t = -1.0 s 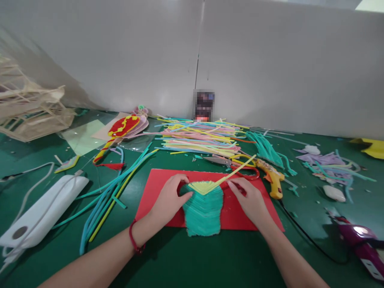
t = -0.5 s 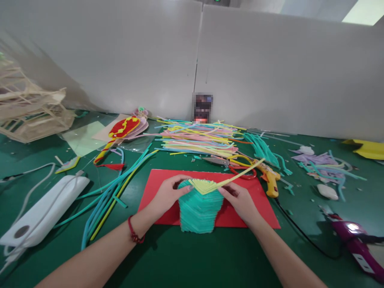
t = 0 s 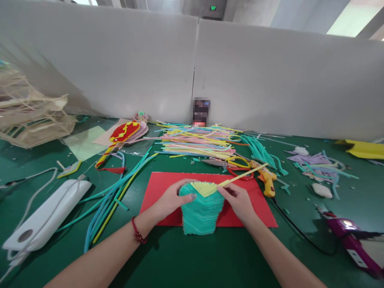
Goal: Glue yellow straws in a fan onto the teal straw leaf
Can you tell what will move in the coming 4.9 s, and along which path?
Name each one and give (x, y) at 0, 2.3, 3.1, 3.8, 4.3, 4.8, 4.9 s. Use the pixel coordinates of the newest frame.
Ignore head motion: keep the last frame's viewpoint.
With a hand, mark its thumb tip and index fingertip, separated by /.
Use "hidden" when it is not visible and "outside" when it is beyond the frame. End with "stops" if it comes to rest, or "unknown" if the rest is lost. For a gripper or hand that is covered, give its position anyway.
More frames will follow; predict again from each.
teal straw leaf with yellow fan: (201, 207) (199, 208) (192, 154) (175, 146) (178, 155) (188, 161) (189, 163)
red and yellow scissors: (228, 165) (228, 165) (227, 160) (232, 154) (232, 155) (224, 161) (225, 161)
pale yellow straw: (247, 173) (249, 177) (230, 118) (211, 106) (214, 121) (233, 133) (229, 130)
left hand: (198, 196)/(198, 183) (197, 190)/(196, 188) (190, 139)/(189, 136) (168, 131)/(170, 128) (173, 139)/(175, 137) (183, 143)/(183, 142) (185, 147)/(185, 145)
right hand: (216, 188)/(214, 193) (239, 170)/(234, 164) (234, 168)/(231, 160) (236, 167)/(237, 160) (228, 171)/(227, 176) (222, 183)/(220, 187) (222, 183)/(220, 188)

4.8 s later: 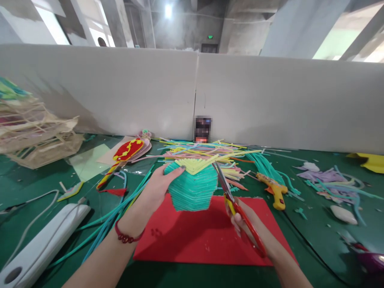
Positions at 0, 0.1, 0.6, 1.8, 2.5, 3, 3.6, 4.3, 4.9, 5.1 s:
teal straw leaf with yellow fan: (193, 185) (194, 187) (195, 191) (193, 195) (193, 197) (195, 197) (209, 213) (212, 215) (208, 221) (208, 221)
red and yellow scissors: (234, 206) (233, 206) (233, 207) (233, 210) (233, 209) (244, 199) (251, 189) (246, 189) stops
pale yellow straw: (239, 155) (234, 151) (237, 165) (238, 174) (237, 187) stops
left hand: (187, 167)/(187, 163) (189, 170)/(189, 166) (193, 174)/(192, 169) (191, 175)/(191, 172) (192, 175)/(191, 171) (192, 176)/(192, 170) (207, 197)/(204, 188) (208, 195)/(207, 184) (206, 205)/(208, 191) (195, 195)/(198, 192)
right hand: (231, 210)/(228, 213) (230, 210)/(228, 214) (230, 211)/(227, 215) (224, 215)/(232, 220) (223, 217)/(230, 218) (234, 199)/(234, 202) (243, 189)/(249, 196) (238, 192)/(243, 193) stops

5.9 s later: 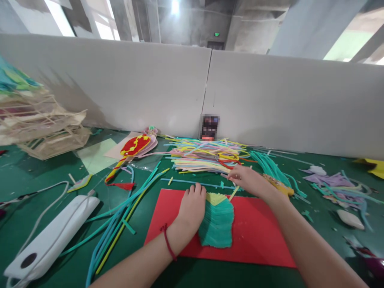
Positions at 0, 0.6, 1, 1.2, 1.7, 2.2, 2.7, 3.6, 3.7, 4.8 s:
pale yellow straw: (235, 192) (241, 166) (230, 180) (234, 188) (256, 187) (240, 181) (241, 182) (239, 184) (238, 185) (249, 193)
left hand: (199, 196)/(203, 190) (198, 196)/(202, 188) (197, 196)/(203, 188) (197, 196)/(203, 188) (198, 194)/(202, 188) (202, 187)/(202, 186) (203, 186)/(203, 187) (200, 182)/(202, 187) (200, 183)/(203, 188) (210, 201)/(210, 194)
right hand: (233, 176)/(229, 180) (258, 174)/(252, 174) (234, 192)/(232, 200) (236, 191)/(237, 203) (254, 188)/(250, 197) (243, 191)/(239, 199) (242, 191)/(238, 198) (239, 192)/(238, 201) (239, 193)/(236, 201) (227, 206)/(229, 201)

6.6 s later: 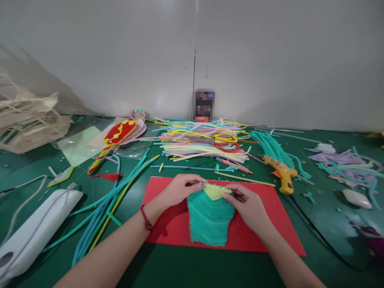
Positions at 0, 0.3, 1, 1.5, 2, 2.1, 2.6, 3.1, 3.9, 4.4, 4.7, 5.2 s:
pale yellow straw: (245, 179) (245, 179) (245, 179) (245, 179) (242, 178) (242, 178) (241, 182) (244, 180) (228, 205) (218, 207) stops
left hand: (204, 186)/(207, 186) (204, 186)/(205, 189) (205, 186)/(203, 189) (203, 183)/(204, 186) (201, 183)/(201, 189) (202, 183)/(202, 189) (201, 182)/(201, 188) (196, 181)/(199, 182) (205, 203)/(214, 196) (218, 237)/(217, 208) (220, 244)/(217, 209) (221, 244)/(208, 205)
right hand: (222, 193)/(222, 190) (222, 194)/(222, 191) (223, 193)/(221, 188) (225, 190)/(223, 188) (247, 178)/(244, 177) (246, 177)/(243, 177) (243, 178)/(243, 183) (251, 176)/(252, 179) (227, 203)/(226, 207) (223, 213)/(220, 219) stops

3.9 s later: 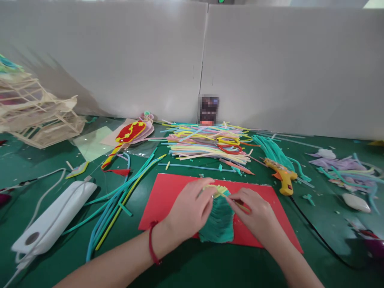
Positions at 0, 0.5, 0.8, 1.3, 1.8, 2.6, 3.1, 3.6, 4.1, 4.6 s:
pale yellow straw: (230, 199) (220, 202) (219, 202) (220, 205) (220, 206) (222, 202) stops
left hand: (209, 197)/(217, 192) (220, 230)/(219, 203) (222, 236)/(219, 205) (223, 237)/(211, 201) (223, 235)/(211, 201) stops
right hand: (229, 199)/(228, 203) (225, 208)/(222, 214) (225, 208)/(223, 214) (223, 207)/(220, 214) (223, 207)/(221, 214) (224, 203)/(221, 204) (221, 201)/(216, 202) (220, 201)/(222, 206) (221, 200)/(218, 202) (221, 200)/(217, 203)

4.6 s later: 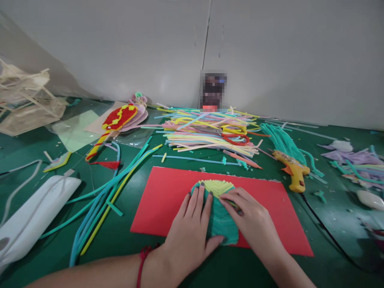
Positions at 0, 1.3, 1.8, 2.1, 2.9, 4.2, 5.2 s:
pale yellow straw: (228, 202) (236, 191) (232, 192) (232, 190) (236, 196) (237, 194) (234, 179)
right hand: (225, 199)/(220, 200) (224, 196)/(218, 199) (240, 192)/(232, 194) (243, 190)/(234, 192) (225, 195)/(222, 197) (223, 194)/(219, 200) (245, 200)/(234, 193)

